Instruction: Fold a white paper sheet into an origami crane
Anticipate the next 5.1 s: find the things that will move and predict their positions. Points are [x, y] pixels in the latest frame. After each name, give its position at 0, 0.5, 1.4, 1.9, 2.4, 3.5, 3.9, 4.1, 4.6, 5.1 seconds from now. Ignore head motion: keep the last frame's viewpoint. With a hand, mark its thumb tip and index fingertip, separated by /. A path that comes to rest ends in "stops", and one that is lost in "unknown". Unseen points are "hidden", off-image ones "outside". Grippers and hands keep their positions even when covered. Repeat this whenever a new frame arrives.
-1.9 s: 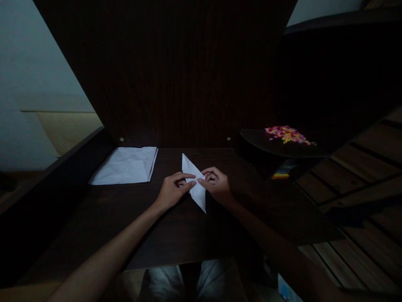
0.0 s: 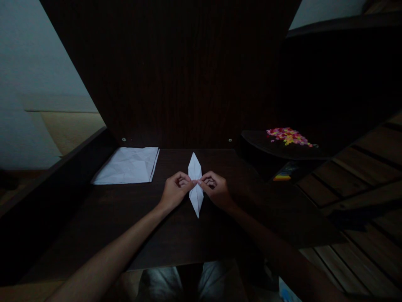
folded white origami paper: [195, 185] [195, 184] [193, 186] [195, 185] [195, 187] [196, 186] [198, 200] [195, 201] [193, 202] [195, 191]
left hand: [198, 182]/[190, 182] [197, 183]/[188, 179] [196, 182]/[191, 189] [194, 178]/[196, 187] [197, 184]/[196, 188] [198, 186]/[196, 180] [203, 197]/[204, 192] [201, 199]/[204, 195] [199, 204]/[202, 199] [199, 191]/[195, 185]
right hand: [199, 182]/[202, 183] [199, 183]/[200, 183] [197, 188]/[198, 189] [196, 185]/[201, 187] [197, 186]/[199, 189] [198, 183]/[202, 185] [200, 178]/[202, 186] [201, 178]/[203, 188] [206, 172]/[208, 185] [197, 187]/[203, 191]

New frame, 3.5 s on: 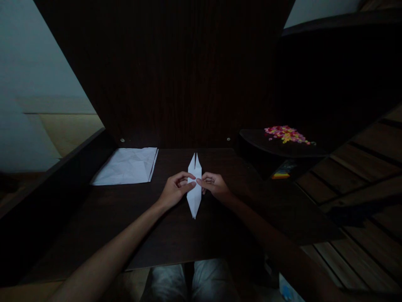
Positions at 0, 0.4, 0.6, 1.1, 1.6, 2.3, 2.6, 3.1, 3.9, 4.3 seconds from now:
folded white origami paper: [195, 185] [196, 199] [194, 200] [192, 201] [193, 190] [191, 182] [192, 182] [196, 183] stops
left hand: [196, 185]/[194, 180] [201, 196]/[202, 190] [200, 198]/[203, 193] [197, 203]/[201, 198] [198, 190]/[194, 184] [191, 178]/[180, 173] [192, 179]/[184, 175] [196, 189]/[194, 171] [196, 182]/[191, 173] [196, 182]/[193, 188]
right hand: [196, 182]/[201, 184] [199, 177]/[201, 185] [199, 177]/[201, 187] [204, 171]/[206, 184] [196, 186]/[202, 190] [193, 184]/[198, 196] [194, 186]/[201, 195] [198, 179]/[203, 186] stops

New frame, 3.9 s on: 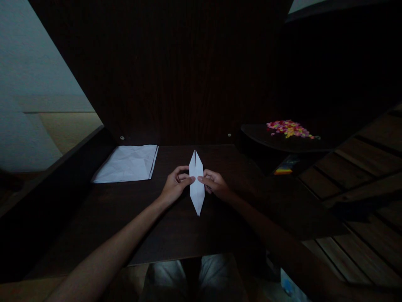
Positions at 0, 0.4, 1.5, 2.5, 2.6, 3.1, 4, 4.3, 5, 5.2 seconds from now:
folded white origami paper: [197, 182] [198, 181] [201, 205] [194, 204] [194, 194] [195, 182] [200, 180] stops
left hand: [197, 179]/[192, 170] [197, 179]/[195, 185] [205, 195]/[203, 200] [202, 193]/[202, 195] [200, 184]/[201, 187] [196, 178]/[196, 180] [198, 180]/[195, 187] [196, 178]/[195, 185] [197, 179]/[195, 185] [197, 178]/[196, 178]

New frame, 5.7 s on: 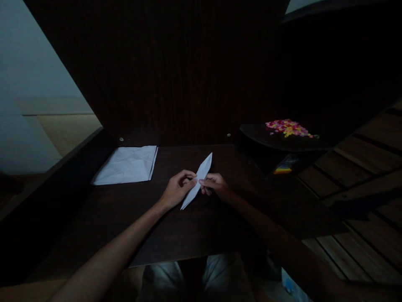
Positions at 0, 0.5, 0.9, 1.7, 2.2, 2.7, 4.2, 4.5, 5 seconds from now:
folded white origami paper: [197, 181] [199, 178] [200, 179] [199, 180] [200, 181] [199, 181] [198, 186] [197, 187] [198, 195]
right hand: [199, 181]/[201, 188] [201, 176]/[204, 170] [203, 174]/[205, 172] [205, 179]/[203, 173] [204, 180]/[203, 175] [204, 180]/[201, 176] [201, 176]/[202, 168] [199, 178]/[201, 178] [200, 175]/[202, 180]

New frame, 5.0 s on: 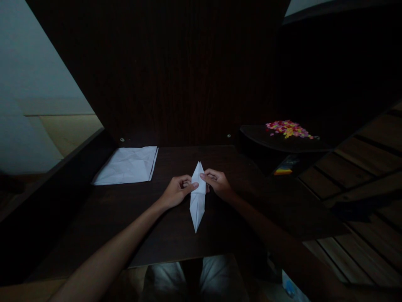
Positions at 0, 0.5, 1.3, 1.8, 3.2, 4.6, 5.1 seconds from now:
folded white origami paper: [198, 195] [199, 201] [197, 201] [195, 189] [197, 186] [198, 181] [196, 183]
left hand: [199, 185]/[197, 188] [202, 191]/[200, 192] [204, 196]/[201, 193] [198, 182]/[193, 181] [198, 182]/[194, 187] [198, 183]/[194, 168] [195, 179]/[193, 168]
right hand: [200, 175]/[202, 180] [197, 183]/[200, 184] [205, 170]/[206, 183] [195, 184]/[200, 190] [198, 181]/[199, 186] [199, 182]/[197, 171] [197, 184]/[195, 172]

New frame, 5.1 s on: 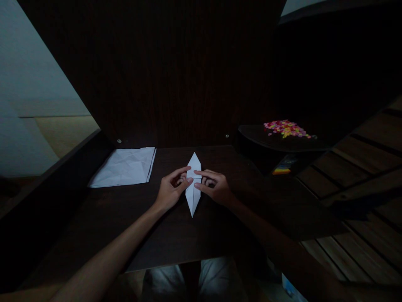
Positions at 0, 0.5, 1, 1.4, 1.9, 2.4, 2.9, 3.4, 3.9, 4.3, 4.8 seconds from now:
left hand: [193, 181]/[191, 168] [194, 182]/[195, 169] [192, 183]/[194, 170] [193, 184]/[197, 175] [190, 177]/[191, 174] [193, 179]/[194, 181] [197, 189]/[195, 170] [191, 177]/[193, 182] [193, 183]/[197, 184] [193, 182]/[195, 190] [194, 183]/[197, 186]
right hand: [195, 185]/[192, 173] [198, 181]/[194, 170] [199, 182]/[193, 173] [200, 180]/[194, 175] [197, 181]/[196, 169] [198, 179]/[198, 176] [201, 175]/[201, 172] [200, 177]/[199, 173] stops

